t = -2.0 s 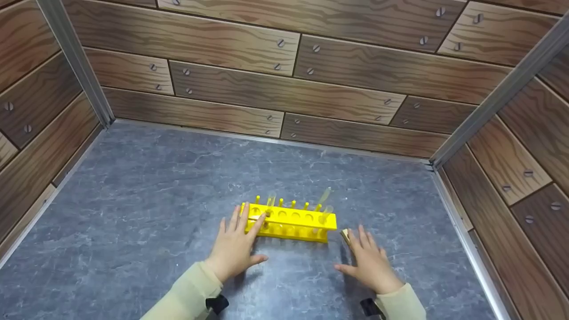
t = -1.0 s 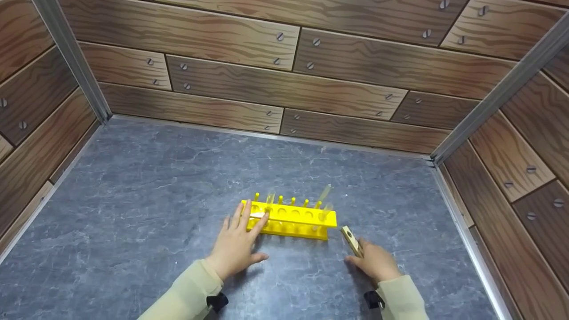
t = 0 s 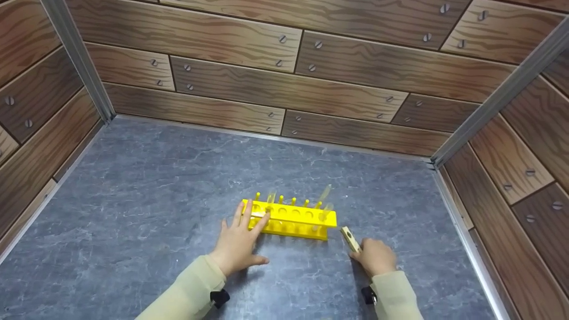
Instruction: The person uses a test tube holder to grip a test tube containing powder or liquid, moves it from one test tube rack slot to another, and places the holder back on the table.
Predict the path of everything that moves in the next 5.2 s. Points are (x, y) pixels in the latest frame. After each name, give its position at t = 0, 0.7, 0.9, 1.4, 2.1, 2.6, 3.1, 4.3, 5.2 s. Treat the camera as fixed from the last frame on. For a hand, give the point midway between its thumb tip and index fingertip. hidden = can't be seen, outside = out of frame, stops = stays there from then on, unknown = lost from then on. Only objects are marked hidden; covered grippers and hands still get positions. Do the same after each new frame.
wooden test tube holder clamp: (352, 241) (351, 241) (352, 242) (355, 240) (358, 236) (360, 236) (360, 234) (361, 230) (363, 228)
right hand: (362, 257) (364, 257) (365, 256) (367, 254) (369, 251) (369, 243) (367, 242) stops

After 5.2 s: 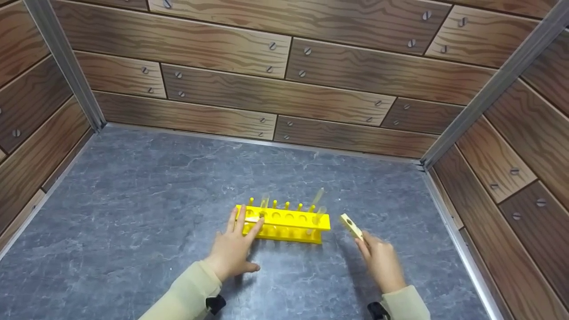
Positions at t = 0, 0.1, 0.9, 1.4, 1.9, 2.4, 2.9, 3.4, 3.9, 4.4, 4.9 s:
wooden test tube holder clamp: (356, 230) (356, 230) (355, 229) (355, 227) (356, 227) (357, 227) (355, 224) (354, 223) (353, 220) (351, 220) (347, 218)
right hand: (363, 240) (362, 239) (363, 239) (363, 238) (363, 238) (364, 237) (362, 235) (362, 234) (359, 232) (359, 230) (355, 230)

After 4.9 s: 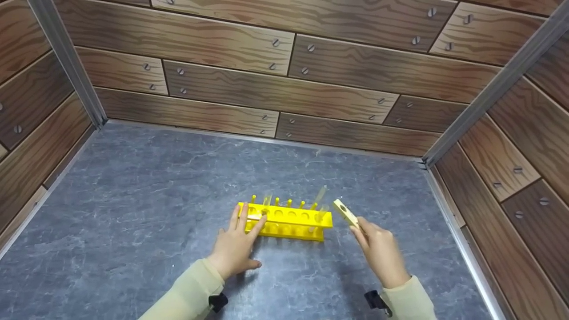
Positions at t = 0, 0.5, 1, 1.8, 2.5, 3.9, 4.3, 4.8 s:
wooden test tube holder clamp: (349, 216) (349, 215) (350, 215) (345, 214) (343, 214) (330, 211) stops
left hand: (274, 242) (274, 242) (276, 243) (279, 247) (278, 253) unknown
right hand: (358, 228) (358, 227) (358, 227) (353, 227) (351, 225) (340, 222) stops

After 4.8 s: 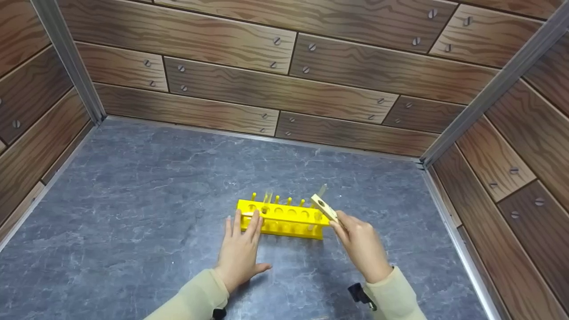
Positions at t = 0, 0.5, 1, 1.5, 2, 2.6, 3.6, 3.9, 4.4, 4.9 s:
wooden test tube holder clamp: (328, 210) (326, 208) (326, 208) (324, 208) (321, 207) (316, 205) (310, 203) (309, 203) (307, 202) (303, 201)
right hand: (338, 222) (337, 219) (337, 218) (334, 218) (332, 218) (327, 216) (321, 213) (319, 213) (317, 212) (314, 213)

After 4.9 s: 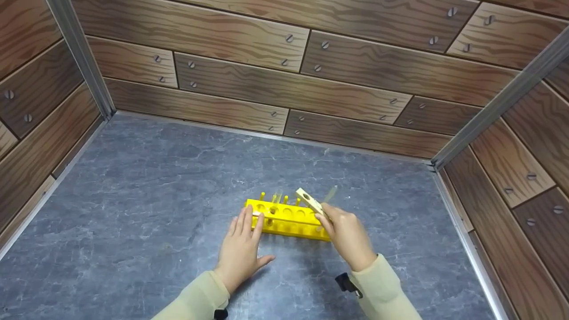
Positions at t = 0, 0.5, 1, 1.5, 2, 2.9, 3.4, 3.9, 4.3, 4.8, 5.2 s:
wooden test tube holder clamp: (313, 203) (311, 202) (309, 201) (304, 199) (301, 198) (289, 196) (289, 197) (286, 199) (285, 201) stops
right hand: (323, 215) (322, 218) (318, 212) (315, 213) (313, 216) (302, 210) (301, 211) stops

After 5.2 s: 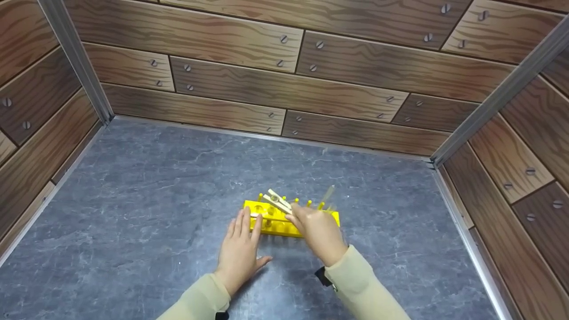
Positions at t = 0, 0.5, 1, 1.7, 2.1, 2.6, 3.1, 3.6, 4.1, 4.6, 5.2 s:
wooden test tube holder clamp: (282, 204) (282, 207) (281, 210) stops

